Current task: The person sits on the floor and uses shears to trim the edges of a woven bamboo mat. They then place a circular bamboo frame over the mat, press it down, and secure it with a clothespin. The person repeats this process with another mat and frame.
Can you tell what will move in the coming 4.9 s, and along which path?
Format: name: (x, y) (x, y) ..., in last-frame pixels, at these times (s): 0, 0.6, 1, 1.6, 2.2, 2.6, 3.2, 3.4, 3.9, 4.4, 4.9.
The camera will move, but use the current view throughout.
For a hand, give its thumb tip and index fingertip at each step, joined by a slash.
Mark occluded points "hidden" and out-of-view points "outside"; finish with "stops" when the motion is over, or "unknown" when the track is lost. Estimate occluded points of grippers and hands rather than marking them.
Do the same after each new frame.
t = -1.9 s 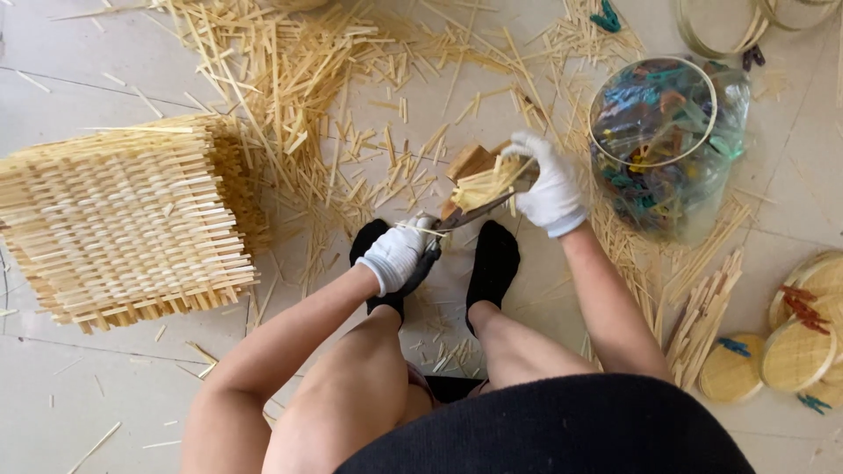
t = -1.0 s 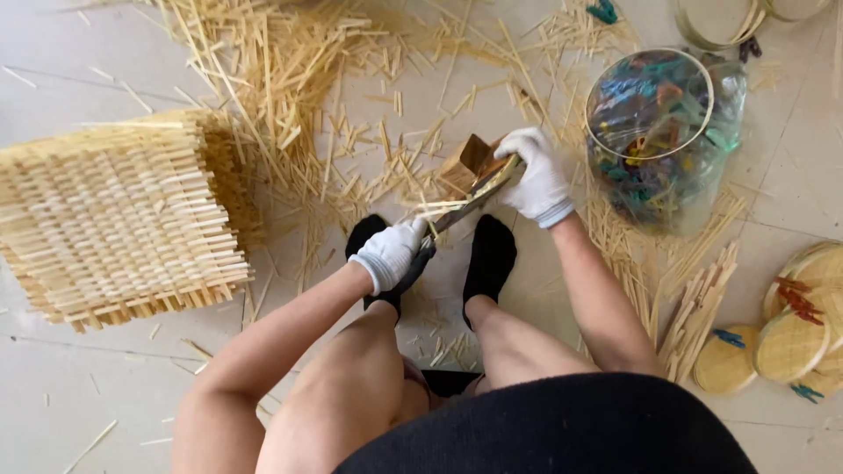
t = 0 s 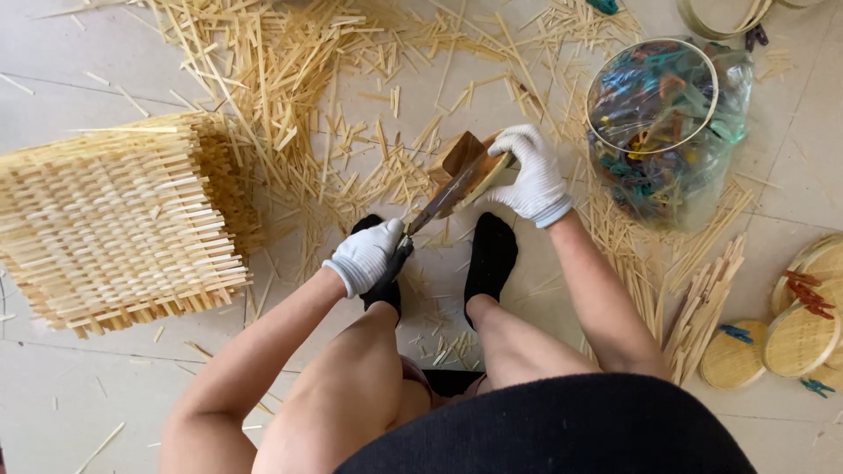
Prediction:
black metal shears: (411, 230) (417, 234) (380, 225) (343, 247) (304, 167) (304, 167) (304, 167) (307, 152) (301, 168) (456, 223) (475, 215)
round wooden template with block handle: (473, 167) (478, 161) (480, 157) (490, 153) (432, 179) (419, 206) (472, 196) (468, 188) (451, 186) (478, 158) (483, 158)
round woven bamboo mat: (487, 178) (494, 177) (487, 174) (495, 185) (454, 139) (465, 153) (492, 184) (490, 172) (470, 197) (500, 163) (503, 164)
left hand: (408, 245)/(395, 239) (409, 249)/(400, 240) (374, 239)/(369, 227) (334, 258)/(336, 254) (388, 153)/(387, 127) (390, 174)/(394, 167) (461, 193)/(469, 160) (324, 192)/(293, 174) (295, 203)/(288, 191) (392, 241)/(380, 232) (395, 239)/(378, 239)
right hand: (477, 197)/(495, 149) (491, 192)/(503, 149) (491, 185)/(513, 136) (529, 163)/(525, 131) (463, 198)/(451, 168) (440, 169)/(433, 164) (483, 200)/(488, 159) (476, 217)/(466, 170) (471, 205)/(471, 151) (467, 192)/(497, 135) (468, 200)/(499, 142)

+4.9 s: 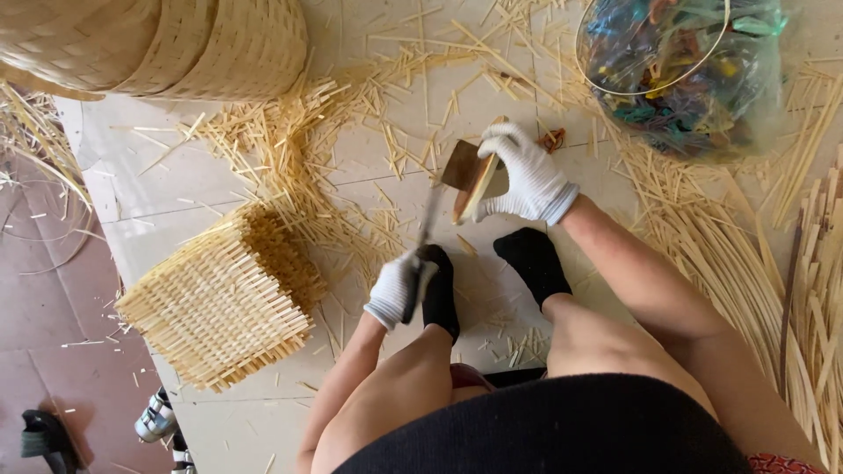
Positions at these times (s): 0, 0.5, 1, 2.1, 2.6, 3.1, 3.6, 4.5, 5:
black metal shears: (420, 250) (351, 245) stops
round wooden template with block handle: (474, 172) (465, 195) (462, 226) (473, 219) (358, 178) (318, 195) stops
round woven bamboo mat: (485, 175) (453, 177) (445, 190) (475, 260) (475, 260) (462, 219) (461, 223) (454, 220) (452, 221)
left hand: (434, 266)/(423, 269) (390, 212)/(382, 190) (427, 191)/(435, 199) (470, 236)/(460, 187) (377, 191)/(351, 164) (430, 185)/(428, 184) (429, 190)/(426, 187) (421, 188)/(422, 180) (432, 181)/(427, 183)
right hand: (473, 217)/(483, 152) (476, 178)/(475, 161) (459, 183)/(468, 189) (479, 165)/(483, 163) (474, 171)/(475, 167) (451, 177)/(455, 178) (502, 191)/(510, 179) (495, 211)/(514, 198) (458, 169)/(455, 167)

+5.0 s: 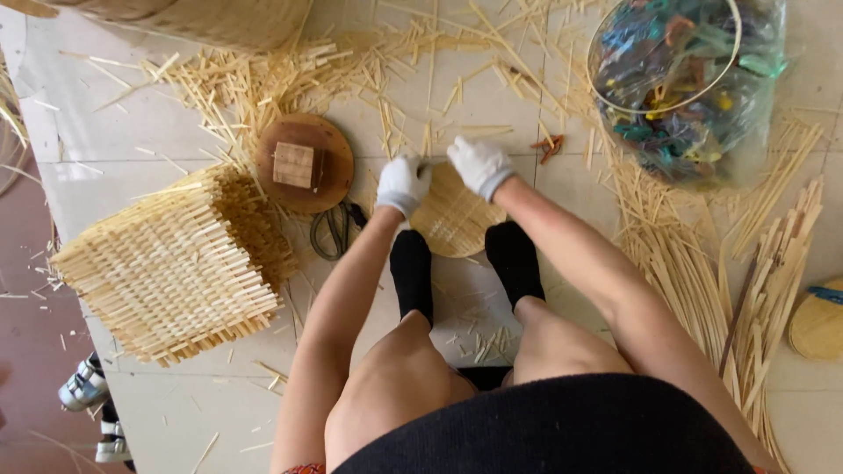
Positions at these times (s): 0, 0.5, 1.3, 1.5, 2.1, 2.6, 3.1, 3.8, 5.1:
round woven bamboo mat: (452, 211) (457, 218) (455, 213) (455, 210) (463, 204) (467, 196) (466, 198) (464, 187) (459, 207)
long thin bamboo strip: hidden hidden hidden hidden hidden hidden (674, 291) (683, 250) (589, 117)
left hand: (430, 167)/(423, 167) (431, 177)/(426, 174) (428, 178)/(426, 174) (423, 175)/(423, 173) (419, 193)/(413, 188) (415, 192)/(410, 187) (416, 192)/(410, 187) (428, 172)/(423, 159) (425, 187)/(423, 177)
right hand: (458, 158)/(455, 156) (461, 165)/(464, 161) (473, 175)/(485, 165) (445, 166)/(448, 166) (651, 260)/(659, 253) (650, 293)/(657, 290) (659, 252)/(664, 243) (675, 233)/(683, 225) (466, 162)/(457, 162)

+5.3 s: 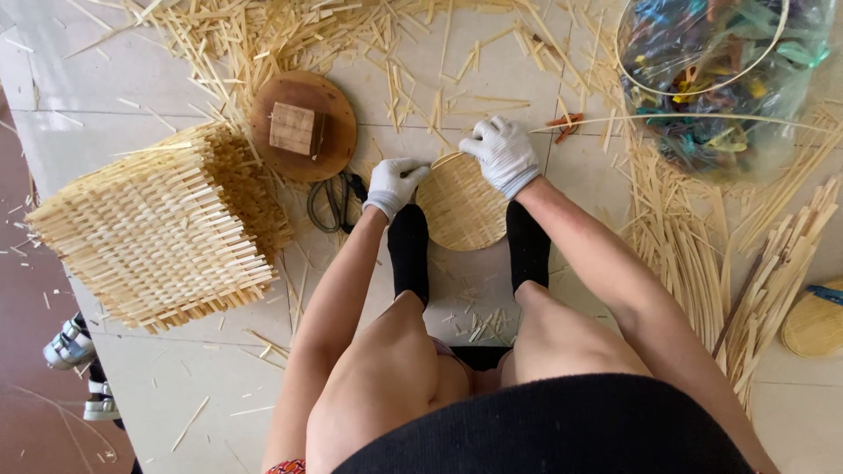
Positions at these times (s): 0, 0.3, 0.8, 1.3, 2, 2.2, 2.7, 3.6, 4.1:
round woven bamboo mat: (465, 201) (464, 201) (461, 203) (462, 203) (463, 203) (463, 202) (464, 187) (484, 187) (478, 199)
long thin bamboo strip: (613, 117) (611, 135) (463, 154) (464, 154) (480, 157) (459, 153) (471, 138) (486, 141) (470, 154)
red clothespin: (565, 125) (565, 125) (565, 125) (565, 125) (518, 126) (468, 151) (448, 140) (435, 204) (441, 233)
left hand: (426, 171)/(424, 163) (445, 166)/(432, 156) (432, 165)/(432, 159) (442, 158)/(434, 163) (444, 161)/(434, 166) (443, 161)/(433, 161) (430, 154)/(420, 163) (441, 174)/(438, 158) (441, 194)/(433, 188)
right hand: (474, 152)/(465, 150) (464, 147)/(466, 141) (481, 162)/(489, 154) (489, 162)/(481, 151) (513, 138)/(517, 120) (473, 154)/(477, 141) (505, 153)/(497, 138) (525, 149)/(535, 147) (496, 158)/(492, 144)

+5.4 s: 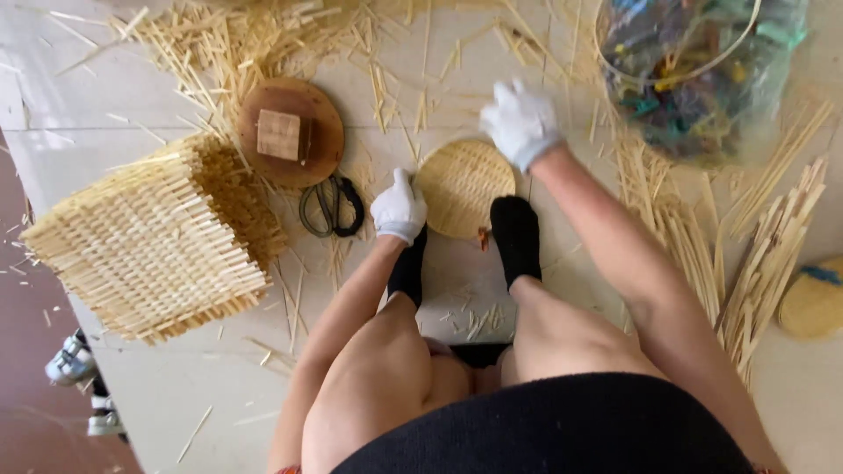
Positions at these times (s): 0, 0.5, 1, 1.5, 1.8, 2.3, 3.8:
left hand: (414, 186)/(405, 178) (427, 159)/(426, 156) (449, 146)/(460, 135) (420, 186)/(412, 160) (419, 193)/(423, 143) (433, 155)/(445, 134) (424, 176)/(421, 177)
right hand: (484, 126)/(492, 124) (485, 155)/(482, 145) (482, 147)/(483, 139) (477, 138)/(484, 136) (482, 140)/(474, 131) (472, 142)/(486, 118) (473, 137)/(476, 142)

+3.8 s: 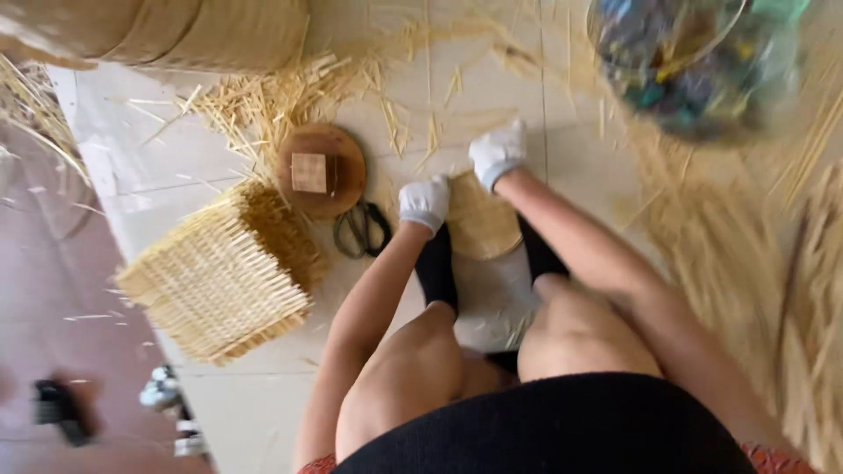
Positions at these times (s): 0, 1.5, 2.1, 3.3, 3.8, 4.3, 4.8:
round wooden template with block handle: (320, 170) (320, 170) (320, 170) (457, 215) (460, 210) stops
square woven bamboo mat: (215, 276) (193, 295) (363, 220) (459, 211) (466, 206) (465, 204) (460, 200)
left hand: (438, 193)/(436, 195) (244, 279)/(241, 260) (391, 280)/(397, 264) (465, 230)/(452, 183) (468, 229)/(456, 182) (465, 228)/(455, 179) (464, 224)/(453, 175)
right hand: (479, 152)/(483, 157) (611, 168)/(586, 160) (602, 118)/(513, 151) (502, 190)/(492, 184) (508, 190)/(498, 185) (506, 188)/(499, 183) (503, 181)/(490, 178)

